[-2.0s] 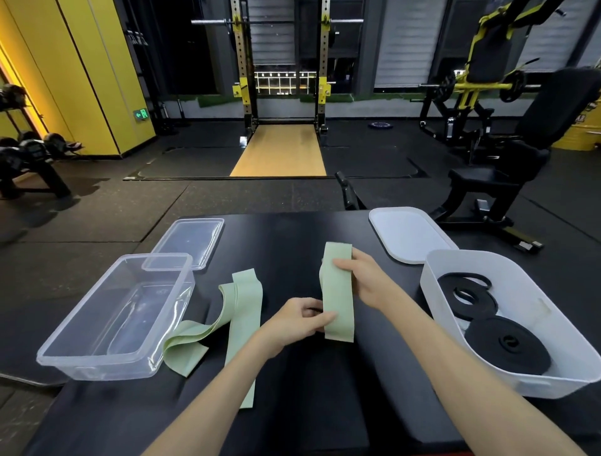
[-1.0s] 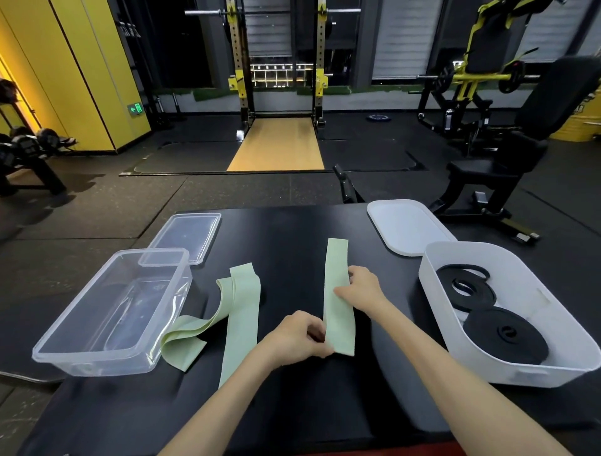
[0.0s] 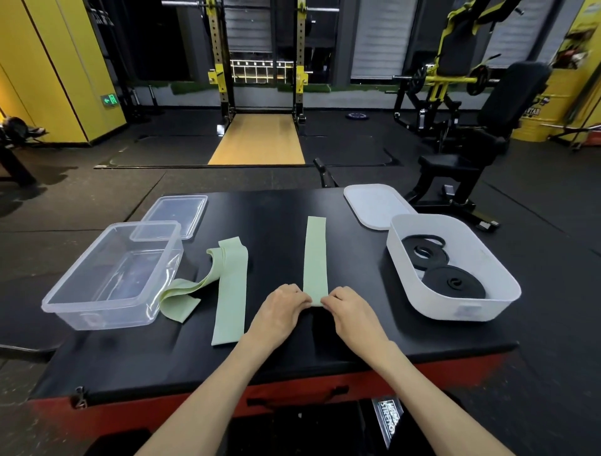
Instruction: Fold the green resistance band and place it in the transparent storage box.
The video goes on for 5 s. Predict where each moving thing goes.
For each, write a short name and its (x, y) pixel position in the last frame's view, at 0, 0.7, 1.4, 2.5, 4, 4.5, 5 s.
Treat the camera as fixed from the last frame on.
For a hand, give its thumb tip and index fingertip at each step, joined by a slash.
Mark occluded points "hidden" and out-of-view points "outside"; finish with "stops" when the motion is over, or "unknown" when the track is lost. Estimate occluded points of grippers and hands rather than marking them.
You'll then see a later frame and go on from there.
light green resistance band: (316, 262) (317, 275) stops
left hand: (309, 301)/(310, 301) (314, 317)/(313, 319) (314, 315)/(318, 315) (314, 318)/(317, 319) (317, 323)/(319, 324) (318, 320)/(321, 319) (317, 316)/(315, 316)
right hand: (334, 314)/(327, 311) (330, 320)/(327, 323) (330, 318)/(326, 318) (331, 323)/(326, 320) (335, 317)/(327, 322) (333, 319)/(324, 323) (330, 321)/(322, 319)

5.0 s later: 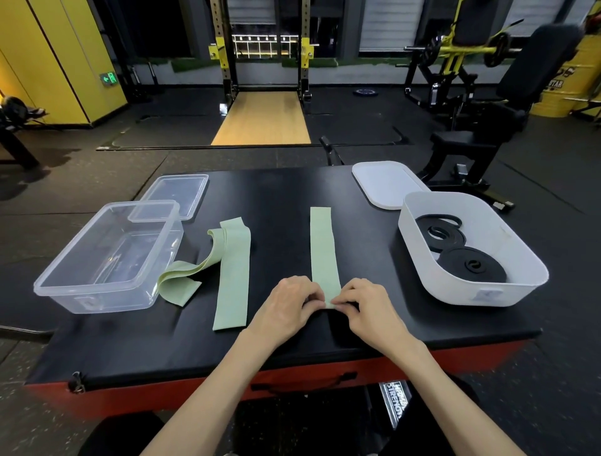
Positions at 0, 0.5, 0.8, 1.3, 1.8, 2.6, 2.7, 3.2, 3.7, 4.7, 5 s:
light green resistance band: (324, 258) (325, 257) (324, 256) (326, 260) (326, 270) (326, 267) (326, 267) (325, 266) stops
left hand: (324, 300)/(321, 300) (321, 301)/(323, 300) (323, 301)/(323, 300) (320, 302)/(322, 303) (324, 314)/(324, 314) (326, 314)/(327, 313) (327, 313)/(327, 310) (325, 307)/(325, 305) (326, 308)/(325, 309) (332, 296)/(328, 294) (333, 295)/(328, 293)
right hand: (338, 305)/(330, 303) (343, 302)/(336, 304) (337, 303)/(334, 303) (343, 305)/(339, 309) (342, 319)/(336, 317) (344, 310)/(335, 313) (344, 310)/(332, 313) (341, 310)/(332, 309) (339, 307)/(331, 303) (330, 299)/(328, 296) (334, 299)/(330, 299)

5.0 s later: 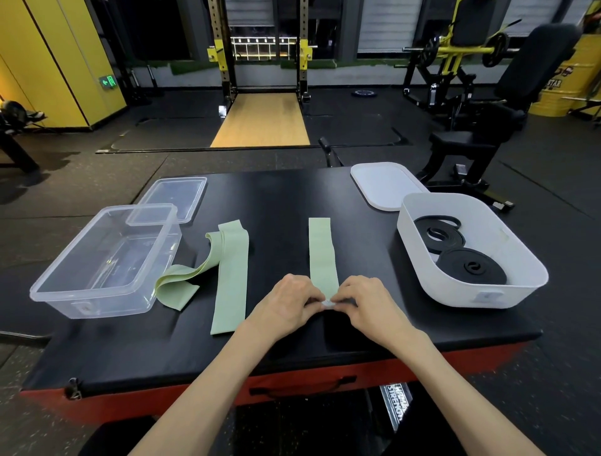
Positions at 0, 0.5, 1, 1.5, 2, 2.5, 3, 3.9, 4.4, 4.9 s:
light green resistance band: (323, 264) (323, 262) (323, 261) (325, 277) (324, 276) (325, 275) (325, 273) (325, 270) stops
left hand: (331, 298)/(327, 296) (322, 302)/(323, 299) (319, 300)/(321, 291) (320, 316)/(324, 307) (324, 313)/(322, 308) (322, 314)/(321, 303) (323, 309)/(324, 307) (329, 305)/(326, 303) (323, 304)/(322, 297) (319, 296)/(322, 294)
right hand: (332, 302)/(328, 302) (334, 296)/(326, 296) (336, 301)/(327, 293) (340, 321)/(328, 319) (338, 318)/(328, 308) (334, 319)/(328, 313) (331, 309)/(325, 307) (331, 306)/(324, 300) (331, 301)/(326, 296) (332, 304)/(327, 292)

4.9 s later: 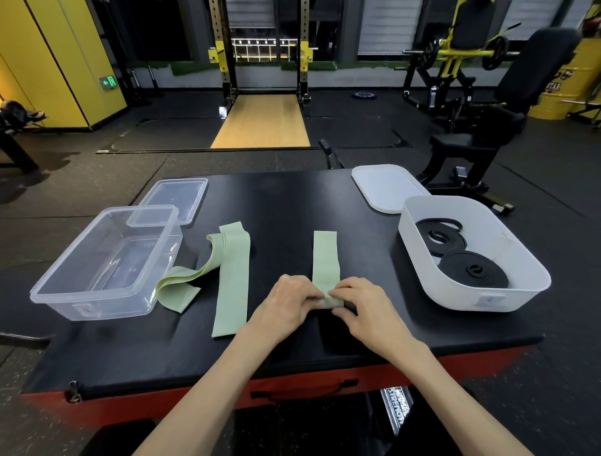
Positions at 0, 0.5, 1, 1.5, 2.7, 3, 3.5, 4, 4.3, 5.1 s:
light green resistance band: (326, 271) (326, 269) (326, 268) (329, 277) (332, 285) (332, 282) (331, 280) (331, 278) (330, 276) (335, 291)
left hand: (320, 299)/(323, 296) (319, 301)/(323, 296) (324, 293)/(325, 291) (320, 310)/(325, 298) (332, 320)/(326, 309) (329, 308)/(325, 305) (328, 314)/(330, 303) (327, 297)/(327, 292) (328, 299)/(326, 290) (328, 312)/(330, 302)
right hand: (334, 307)/(328, 295) (334, 299)/(327, 292) (332, 303)/(323, 292) (338, 313)/(329, 305) (342, 316)/(336, 311) (341, 313)/(338, 304) (338, 304)/(331, 296) (340, 309)/(332, 296) (342, 303)/(331, 294) (345, 318)/(333, 306)

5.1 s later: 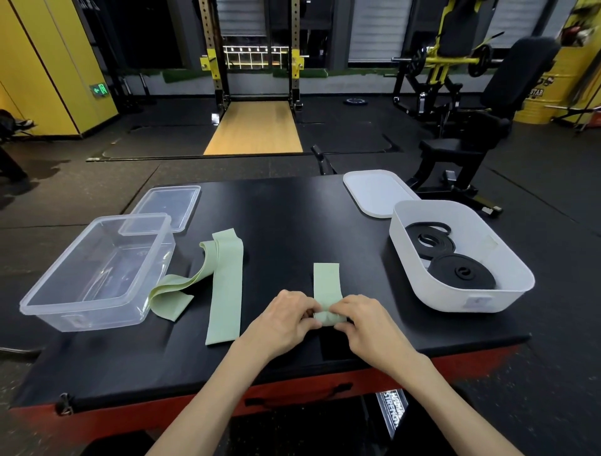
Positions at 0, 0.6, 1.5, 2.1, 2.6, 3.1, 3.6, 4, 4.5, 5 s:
left hand: (321, 317)/(322, 307) (323, 318)/(321, 308) (322, 303)/(327, 300) (318, 308)/(321, 297) (321, 309)/(324, 297) (321, 308)/(323, 298) (322, 305)/(323, 296) (323, 298)/(324, 290) (321, 302)/(321, 281) (319, 302)/(323, 289)
right hand: (338, 322)/(326, 310) (338, 323)/(328, 312) (333, 317)/(327, 308) (333, 309)/(330, 295) (335, 303)/(326, 296) (342, 284)/(339, 280) (340, 278)/(344, 269) (343, 276)/(341, 270) (337, 305)/(331, 292) (341, 318)/(334, 301)

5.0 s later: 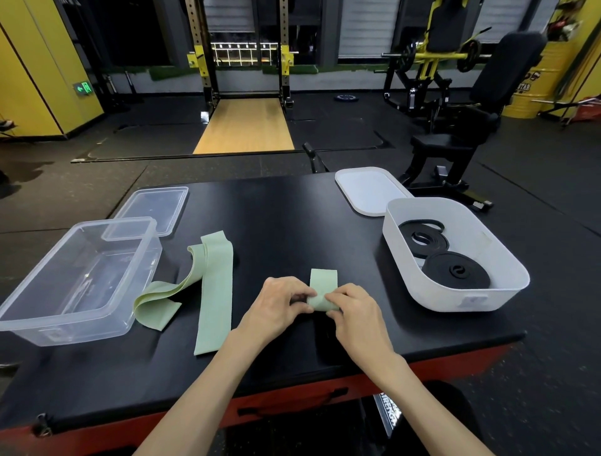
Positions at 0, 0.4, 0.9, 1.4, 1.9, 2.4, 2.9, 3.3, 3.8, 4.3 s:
left hand: (312, 306)/(316, 293) (311, 304)/(317, 292) (315, 310)/(313, 299) (318, 301)/(316, 290) (316, 304)/(316, 290) (316, 309)/(314, 294) (311, 287)/(314, 281) (311, 298)/(311, 290) (309, 286)/(316, 280) (309, 285)/(312, 278)
right hand: (335, 321)/(328, 305) (333, 319)/(329, 308) (339, 320)/(328, 305) (332, 312)/(328, 303) (330, 301)/(327, 290) (332, 298)/(324, 295) (329, 298)/(324, 286) (329, 291)/(325, 294) (329, 291)/(313, 279) (329, 290)/(316, 273)

